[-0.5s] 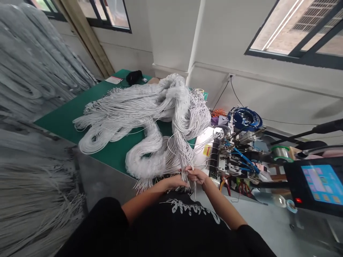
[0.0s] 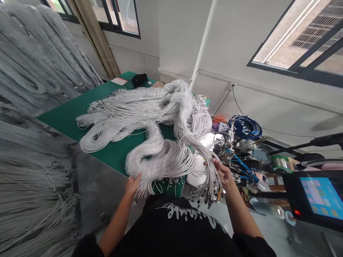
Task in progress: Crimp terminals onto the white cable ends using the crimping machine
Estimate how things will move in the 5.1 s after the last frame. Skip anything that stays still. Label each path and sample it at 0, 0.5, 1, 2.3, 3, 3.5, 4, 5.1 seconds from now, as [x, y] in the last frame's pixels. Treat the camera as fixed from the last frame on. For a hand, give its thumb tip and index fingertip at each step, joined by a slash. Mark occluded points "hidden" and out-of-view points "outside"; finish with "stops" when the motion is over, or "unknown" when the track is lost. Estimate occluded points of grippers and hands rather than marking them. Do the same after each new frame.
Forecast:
plastic-wrapped white cable bundle: [145, 158] [147, 161] [169, 101] [173, 103] stops
bunch of loose white cables: [209, 166] [211, 166] [223, 155] [195, 166] [187, 171] [197, 178] [197, 180] [197, 177]
left hand: [142, 173]/[137, 176] [142, 166]/[145, 167] [161, 80]/[157, 79] [175, 163]/[178, 163] [171, 170]/[174, 168] [193, 185]/[197, 181] [192, 184]/[193, 183] [175, 177]/[172, 178]
right hand: [217, 161]/[211, 161] [218, 162]/[211, 162] [230, 157]/[219, 160] [195, 167]/[190, 170] [189, 173]/[186, 174] [202, 188]/[199, 191] [205, 188]/[203, 192] [203, 184]/[201, 189]

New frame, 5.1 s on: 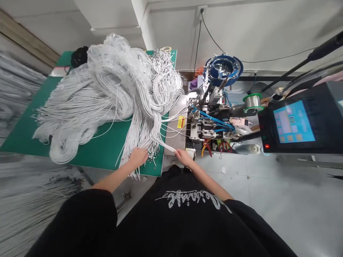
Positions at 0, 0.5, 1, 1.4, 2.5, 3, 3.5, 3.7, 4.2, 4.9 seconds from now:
bunch of loose white cables: [168, 148] [177, 149] [184, 148] [189, 150] [161, 123] [168, 122] [167, 125] [169, 131] [184, 146] [190, 147]
left hand: [147, 155]/[147, 157] [175, 147]/[178, 146] [181, 147]/[182, 145] [182, 148]/[185, 146] [145, 126]/[145, 124] [165, 126]/[161, 125] [166, 124]/[160, 119] [164, 130]/[167, 128] [179, 148]/[180, 150] [185, 148]/[189, 146]
right hand: [175, 151]/[175, 156] [182, 150]/[183, 155] [189, 148]/[191, 153] [197, 151]/[196, 154] [170, 129]/[170, 127] unknown

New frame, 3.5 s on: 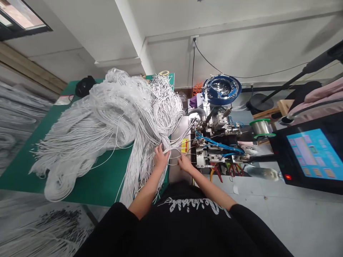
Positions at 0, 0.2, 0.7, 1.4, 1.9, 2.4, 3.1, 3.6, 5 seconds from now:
bunch of loose white cables: [170, 151] [173, 161] [192, 179] [198, 179] [198, 180] [197, 181] [198, 178] stops
left hand: [169, 150]/[163, 145] [168, 160]/[170, 156] [186, 180]/[187, 181] [192, 182]/[197, 178] [192, 180]/[194, 179] [187, 180]/[195, 176] [191, 177]/[198, 172] stops
right hand: [178, 155]/[178, 151] [180, 170]/[178, 161] [199, 182]/[196, 177] [205, 175]/[206, 175] [205, 172]/[203, 172] [207, 175]/[203, 174] [204, 173]/[203, 173] stops

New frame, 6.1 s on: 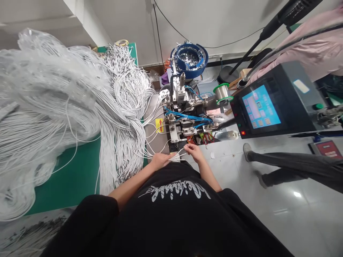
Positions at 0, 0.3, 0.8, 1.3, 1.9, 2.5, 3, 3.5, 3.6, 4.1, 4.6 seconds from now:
left hand: [169, 160]/[175, 154] [171, 159]/[174, 155] [171, 157]/[177, 151] [172, 157]/[177, 150] [171, 155]/[177, 149] [169, 152]/[175, 147] [168, 152]/[176, 147] [169, 151]/[176, 147] [168, 151]/[174, 147] [167, 152]/[171, 146] [168, 151]/[170, 147]

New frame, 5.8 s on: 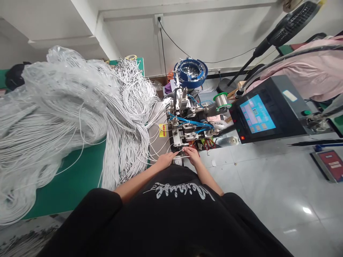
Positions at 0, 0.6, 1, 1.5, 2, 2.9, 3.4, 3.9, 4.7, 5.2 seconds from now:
right hand: [184, 148]/[182, 148] [183, 152]/[181, 153] [181, 150]/[182, 152] [182, 150]/[181, 152] [182, 150]/[182, 152] [177, 155]/[178, 157] [180, 151]/[180, 154] [182, 150]/[181, 152] [182, 150]/[182, 153] [186, 152]/[187, 155]

